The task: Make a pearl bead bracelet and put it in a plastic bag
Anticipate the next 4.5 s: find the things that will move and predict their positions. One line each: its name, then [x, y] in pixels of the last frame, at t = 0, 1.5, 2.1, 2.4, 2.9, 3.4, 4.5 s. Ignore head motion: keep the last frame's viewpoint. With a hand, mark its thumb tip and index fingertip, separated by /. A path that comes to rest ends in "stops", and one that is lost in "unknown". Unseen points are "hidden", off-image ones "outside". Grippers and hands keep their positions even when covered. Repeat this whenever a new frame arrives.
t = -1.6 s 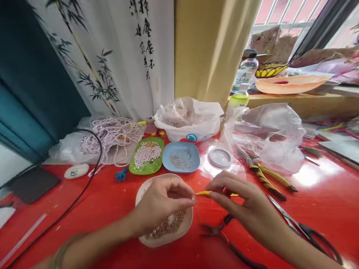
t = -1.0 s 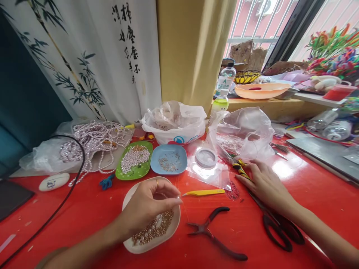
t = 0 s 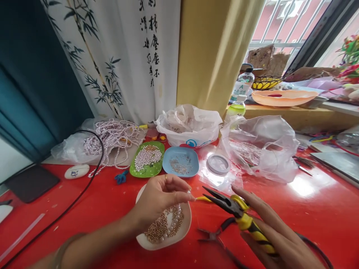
pearl bead strand on wire: [175, 216] [175, 230] [175, 230] [175, 228] [172, 220] [175, 217] [173, 214]
yellow and black long-nose pliers: [244, 214] [212, 218] [211, 217] [211, 212] [239, 194] [250, 196] [250, 195]
left hand: [193, 196]/[187, 190] [195, 211]/[188, 207] [196, 217]/[187, 207] [195, 212]/[185, 198] [191, 201]/[187, 195] [191, 198]/[188, 192] [189, 190]/[189, 187]
right hand: [247, 235]/[233, 215] [219, 221]/[209, 208] [223, 219]/[208, 216] [226, 224]/[208, 220] [236, 207]/[227, 197] [251, 204]/[248, 197] [198, 197]/[206, 217]

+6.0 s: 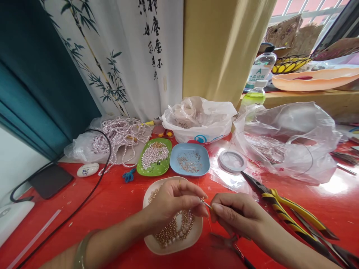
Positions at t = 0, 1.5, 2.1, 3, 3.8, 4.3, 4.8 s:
left hand: [203, 200]/[203, 197] [205, 203]/[199, 199] [207, 203]/[202, 199] [205, 202]/[199, 201] stops
right hand: [209, 204]/[218, 227] [212, 203]/[218, 226] [220, 208]/[215, 212] [209, 207]/[222, 231] [209, 207]/[218, 229] [210, 207]/[219, 230] [213, 206]/[213, 226]

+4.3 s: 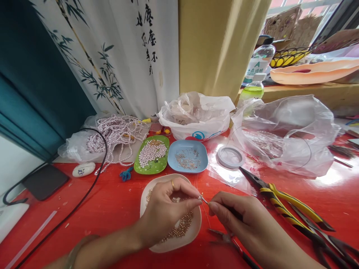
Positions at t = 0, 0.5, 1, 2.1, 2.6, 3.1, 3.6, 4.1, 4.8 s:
pearl bead strand on wire: [179, 226] [181, 228] [181, 228] [179, 210] [178, 213] [178, 211] [178, 212] [179, 212] [200, 196]
yellow tweezers: [209, 204] [209, 206] [210, 206] [206, 208] [205, 210] [206, 209] [208, 206] [207, 206] [208, 202]
left hand: [202, 200]/[198, 198] [205, 203]/[197, 199] [204, 206]/[197, 201] [192, 203]/[195, 202] [190, 205]/[195, 203] [192, 203]/[198, 201] [194, 203]/[202, 201] [194, 204]/[205, 201] [200, 197]/[199, 194]
right hand: [208, 204]/[218, 227] [211, 203]/[212, 223] [217, 209]/[217, 223] [209, 205]/[211, 222] [209, 211]/[204, 218] [213, 209]/[206, 217] [214, 208]/[210, 219] [209, 205]/[220, 232] [209, 200]/[211, 222]

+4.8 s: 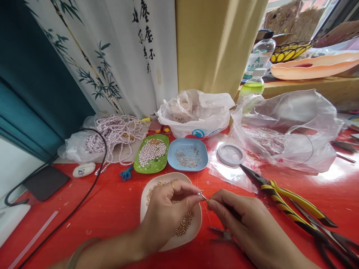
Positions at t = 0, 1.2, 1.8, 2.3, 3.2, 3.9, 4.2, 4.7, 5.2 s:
pearl bead strand on wire: [200, 194] [200, 197] [180, 211] [178, 210] [197, 196] [202, 199] stops
yellow tweezers: [209, 200] [209, 202] [204, 209] [211, 199] [212, 198] [211, 200] [233, 200] [227, 194] [235, 200]
left hand: [200, 195]/[199, 192] [201, 201]/[199, 198] [193, 204]/[196, 205] [189, 200]/[193, 201] [196, 196]/[200, 193] [199, 202]/[204, 197] [200, 200]/[199, 190] [199, 202]/[201, 199] [198, 188]/[203, 196]
right hand: [209, 199]/[211, 220] [218, 205]/[213, 215] [208, 207]/[207, 224] [212, 206]/[210, 214] [218, 202]/[215, 206] [225, 209]/[215, 209] [218, 195]/[216, 196] [208, 196]/[215, 214] [220, 192]/[212, 196]

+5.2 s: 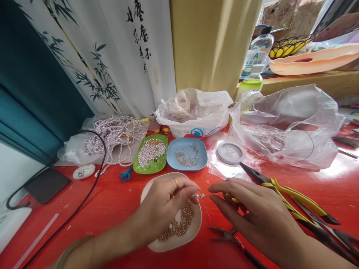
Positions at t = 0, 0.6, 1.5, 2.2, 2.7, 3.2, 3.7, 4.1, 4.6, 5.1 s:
pearl bead strand on wire: [199, 197] [190, 176] [185, 166] [182, 163] [180, 161] [179, 166] [199, 223] [191, 215] [184, 208] [179, 199]
yellow tweezers: [233, 200] [249, 164] [240, 189] [216, 211] [221, 212] [242, 192] [246, 230] [237, 205] [225, 191] [241, 198]
left hand: [196, 187]/[202, 196] [184, 173]/[190, 192] [185, 200]/[197, 171] [193, 193]/[188, 168] [192, 191]/[184, 168] [171, 173]/[173, 181] [195, 213]/[201, 163] [220, 227]/[225, 230] [190, 180]/[187, 190] [186, 174]/[184, 185]
right hand: [218, 191]/[210, 195] [236, 162]/[240, 170] [218, 172]/[218, 184] [194, 207]/[198, 218] [195, 214]/[199, 221] [216, 193]/[213, 193] [230, 230]/[229, 232] [217, 209]/[220, 215] [219, 189]/[223, 189] [205, 190]/[203, 195]

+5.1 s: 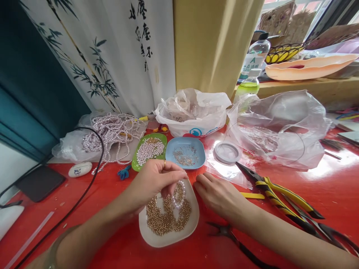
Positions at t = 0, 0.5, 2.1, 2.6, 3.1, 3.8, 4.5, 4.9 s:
pearl bead strand on wire: [179, 196] [178, 193] [183, 207] [179, 208] [183, 219] [179, 213] [178, 209] [178, 208]
left hand: [186, 172]/[184, 183] [184, 169]/[184, 175] [191, 181]/[188, 189] [189, 180]/[187, 188] [193, 187]/[191, 195] [191, 179]/[190, 185] [191, 184]/[191, 182] [192, 181]/[195, 181]
right hand: [203, 188]/[201, 193] [215, 169]/[209, 161] [210, 181]/[214, 188] unknown

